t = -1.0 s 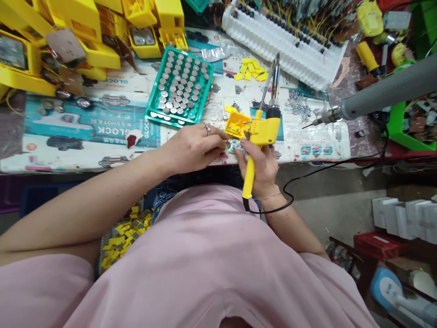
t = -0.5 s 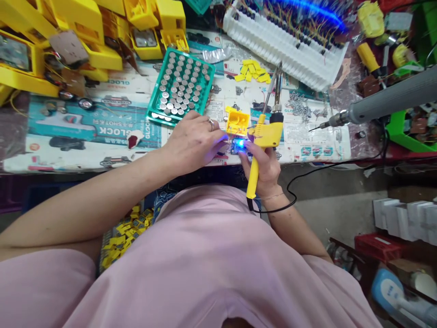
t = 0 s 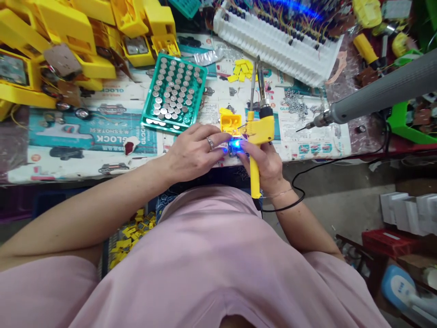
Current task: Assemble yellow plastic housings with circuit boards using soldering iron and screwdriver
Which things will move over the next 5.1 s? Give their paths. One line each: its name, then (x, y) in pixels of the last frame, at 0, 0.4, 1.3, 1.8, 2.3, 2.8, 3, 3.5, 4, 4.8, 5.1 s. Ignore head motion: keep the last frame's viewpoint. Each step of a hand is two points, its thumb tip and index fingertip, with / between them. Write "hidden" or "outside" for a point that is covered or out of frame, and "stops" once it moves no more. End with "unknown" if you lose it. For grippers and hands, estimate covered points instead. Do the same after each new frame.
yellow soldering iron gun: (257, 133) (303, 156) (264, 161) (259, 161) (259, 144) (259, 134) (261, 134) (258, 134) stops
left hand: (224, 154)/(221, 152) (225, 153)/(224, 153) (224, 153)/(222, 155) (223, 153)/(221, 154) (222, 154)/(220, 155) (219, 148)/(219, 148) (217, 143)/(217, 143) (203, 142)/(206, 145) (214, 149)/(217, 149) (222, 147)/(220, 149) (227, 150)/(224, 151)
right hand: (241, 154)/(237, 144) (300, 190)/(318, 133) (271, 180)/(251, 155) (273, 182)/(243, 157) unknown

